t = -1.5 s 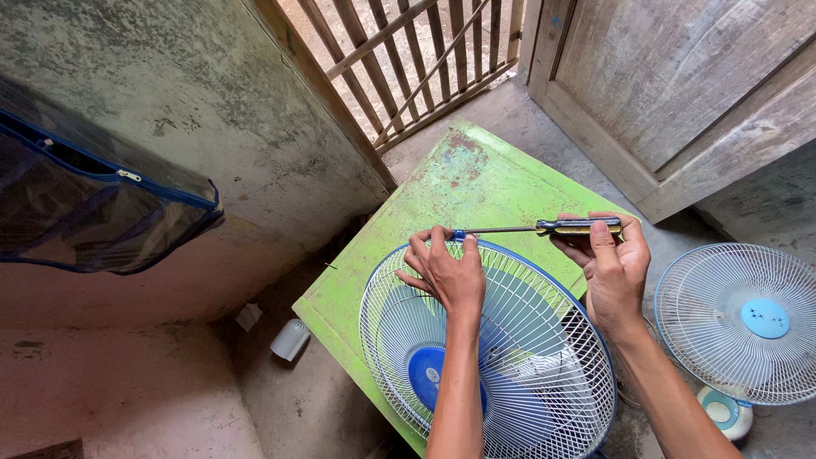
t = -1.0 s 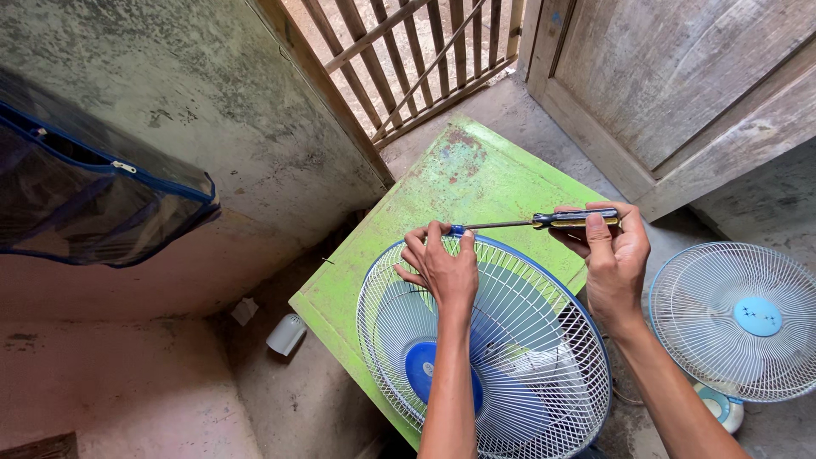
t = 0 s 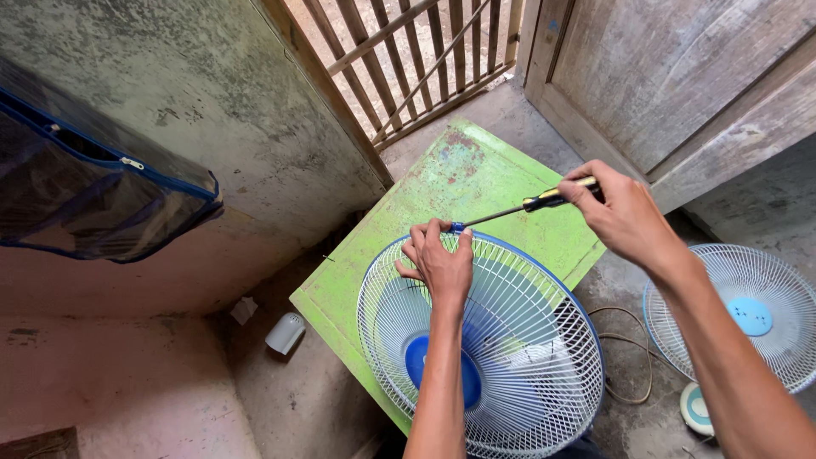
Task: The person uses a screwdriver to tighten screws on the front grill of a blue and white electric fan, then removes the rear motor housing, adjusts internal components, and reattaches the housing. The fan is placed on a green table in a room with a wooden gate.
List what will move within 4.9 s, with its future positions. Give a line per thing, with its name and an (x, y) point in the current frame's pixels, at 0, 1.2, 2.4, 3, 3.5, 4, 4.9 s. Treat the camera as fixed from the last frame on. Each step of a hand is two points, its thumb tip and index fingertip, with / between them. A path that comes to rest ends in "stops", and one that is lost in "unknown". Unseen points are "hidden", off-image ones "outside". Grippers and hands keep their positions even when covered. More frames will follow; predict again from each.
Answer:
blue and white GMC electric fan: (482, 344) (482, 331) (485, 335) (486, 347) (488, 343) (485, 337) (484, 325)
left hand: (471, 232)/(452, 231) (469, 221)/(452, 214) (478, 219)/(463, 214) (475, 226)/(459, 221) stops
right hand: (562, 192)/(568, 189) (563, 187)/(565, 189) (559, 183)/(574, 198) (554, 219)/(555, 211) (548, 227)/(560, 205) (549, 196)/(556, 222) (549, 192)/(562, 205)

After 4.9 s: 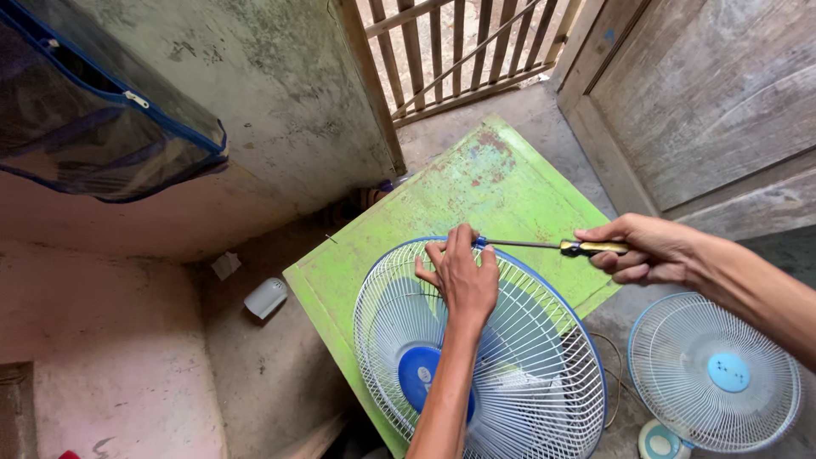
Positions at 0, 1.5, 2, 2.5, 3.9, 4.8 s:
blue and white GMC electric fan: (483, 357) (485, 358) (492, 361) (493, 363) (491, 354) (498, 372)
left hand: (491, 252)/(479, 244) (495, 250)/(479, 240) (474, 244)/(478, 235) (474, 244)/(475, 237) (473, 238)/(476, 230) (478, 249)/(479, 244)
right hand: (583, 233)/(593, 248) (563, 236)/(580, 255) (584, 267)/(574, 234) (579, 241)/(585, 255) (578, 269)/(585, 252) (567, 254)/(570, 260)

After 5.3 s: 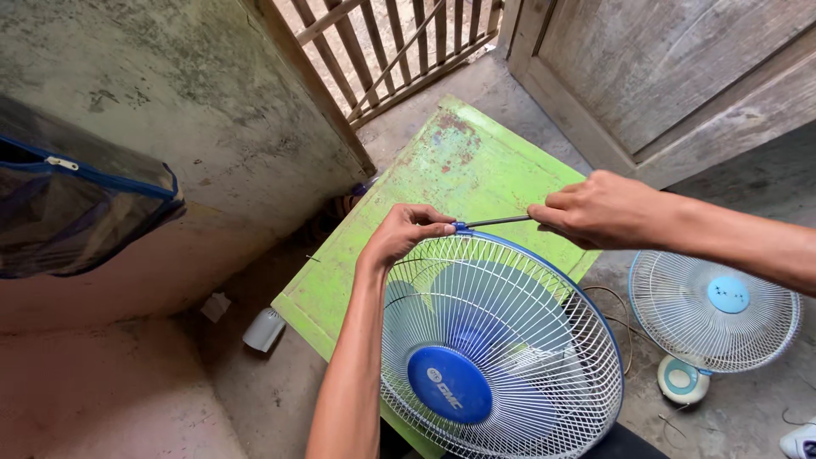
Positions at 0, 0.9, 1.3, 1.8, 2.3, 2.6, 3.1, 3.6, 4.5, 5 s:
black and yellow screwdriver: (525, 218) (534, 226) (562, 224) (562, 223) (559, 221) (554, 221) (558, 221) (557, 209) (598, 226) (558, 266)
left hand: (451, 233)/(450, 225) (479, 237)/(471, 242) (464, 243)/(472, 225) (461, 245)/(469, 229) (473, 248)/(475, 238) (467, 243)/(473, 231) (469, 241)/(471, 233) (477, 244)/(480, 235) (473, 258)/(474, 250) (397, 280)/(382, 256)
right hand: (548, 234)/(531, 213) (544, 232)/(546, 214) (596, 242)/(568, 213) (581, 228)/(581, 226) (564, 211)/(579, 231) (575, 221)/(574, 215) (576, 204)/(583, 223) (568, 208)/(578, 190) (621, 221)/(616, 231) (560, 282)/(572, 265)

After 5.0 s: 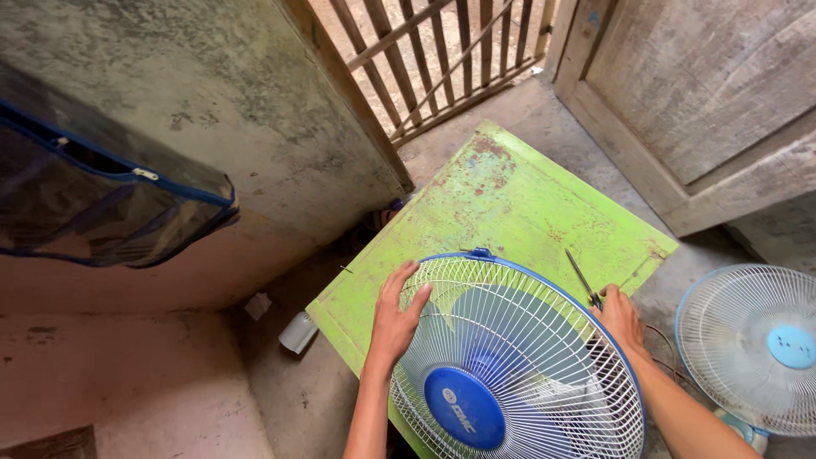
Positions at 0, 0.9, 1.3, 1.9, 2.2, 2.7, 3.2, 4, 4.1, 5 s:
black and yellow screwdriver: (592, 295) (608, 340) stops
blue and white GMC electric fan: (506, 370) (506, 366) (525, 348) (542, 327) (508, 300) (497, 303) (642, 309) (485, 310) (471, 317) (635, 293)
left hand: (428, 289)/(416, 265) (377, 346)/(396, 339) (408, 339)/(396, 335) (382, 335)/(359, 316) (364, 329)/(334, 311) (354, 347)/(324, 334) (532, 360)/(458, 329) (341, 351)/(338, 346) (328, 361)/(332, 357) (410, 284)/(410, 271)
right hand: (593, 311)/(607, 295) (604, 388)/(636, 354) (628, 340)/(659, 322) (732, 308)/(721, 291) (691, 268)/(666, 258) (674, 262)/(648, 249) outside/(767, 269) (619, 241)/(622, 224) (594, 242)/(602, 221) outside

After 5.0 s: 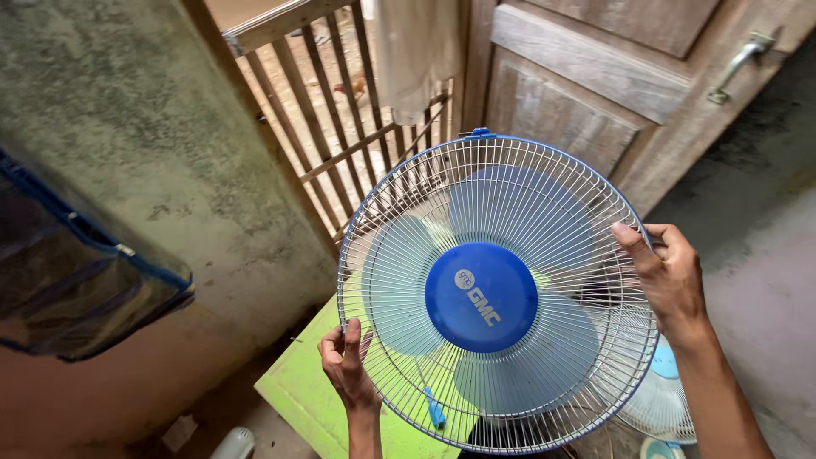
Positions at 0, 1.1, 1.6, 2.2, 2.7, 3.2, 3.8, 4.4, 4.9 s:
blue and white GMC electric fan: (497, 293) (463, 324) (445, 331) (393, 349) (375, 358) (389, 358) (403, 365) (388, 399) (388, 399)
left hand: (350, 324)/(350, 325) (344, 367)/(351, 374) (358, 376)/(362, 392) (341, 403)/(353, 421) (332, 414)/(322, 431) (339, 427)/(323, 444) (349, 448)/outside outside outside
right hand: (619, 230)/(629, 232) (563, 251)/(582, 250) (521, 274)/(551, 267) (440, 298)/(480, 284) (424, 307)/(461, 297) (427, 296)/(460, 281) (436, 280)/(464, 269) (325, 363)/(338, 315) (326, 384)/(335, 353)

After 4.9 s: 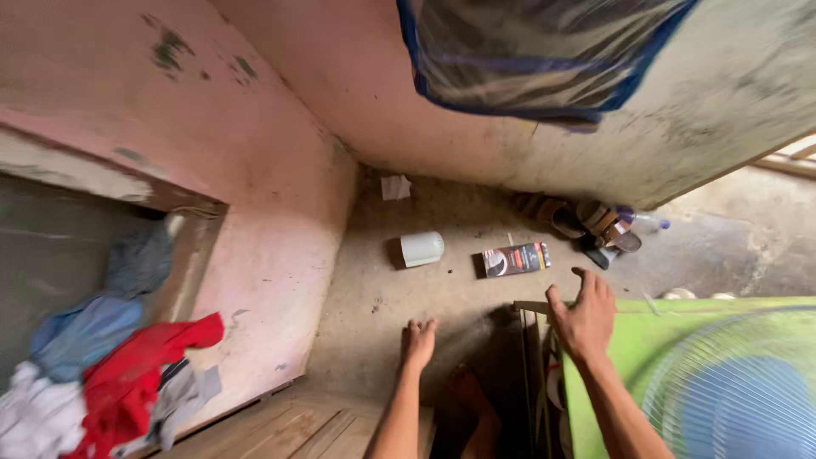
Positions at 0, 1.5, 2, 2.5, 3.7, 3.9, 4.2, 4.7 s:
white plastic motor housing: (422, 249) (536, 301) (549, 276) (540, 254) (544, 290) (528, 311) (529, 322) (623, 362)
left hand: (435, 318)/(418, 320) (500, 324)/(490, 311) (554, 315)/(554, 310) (528, 236)/(530, 263) (572, 277)/(603, 284) (564, 286)/(594, 300) (569, 293)/(593, 319) (681, 300)/(649, 314)
right hand: (555, 285)/(579, 270) (494, 357)/(498, 319) (578, 330)/(596, 288) (706, 282)/(751, 228) (732, 324)/(721, 285) (641, 308)/(630, 296) (738, 309)/(712, 291) (750, 399)/(753, 354)

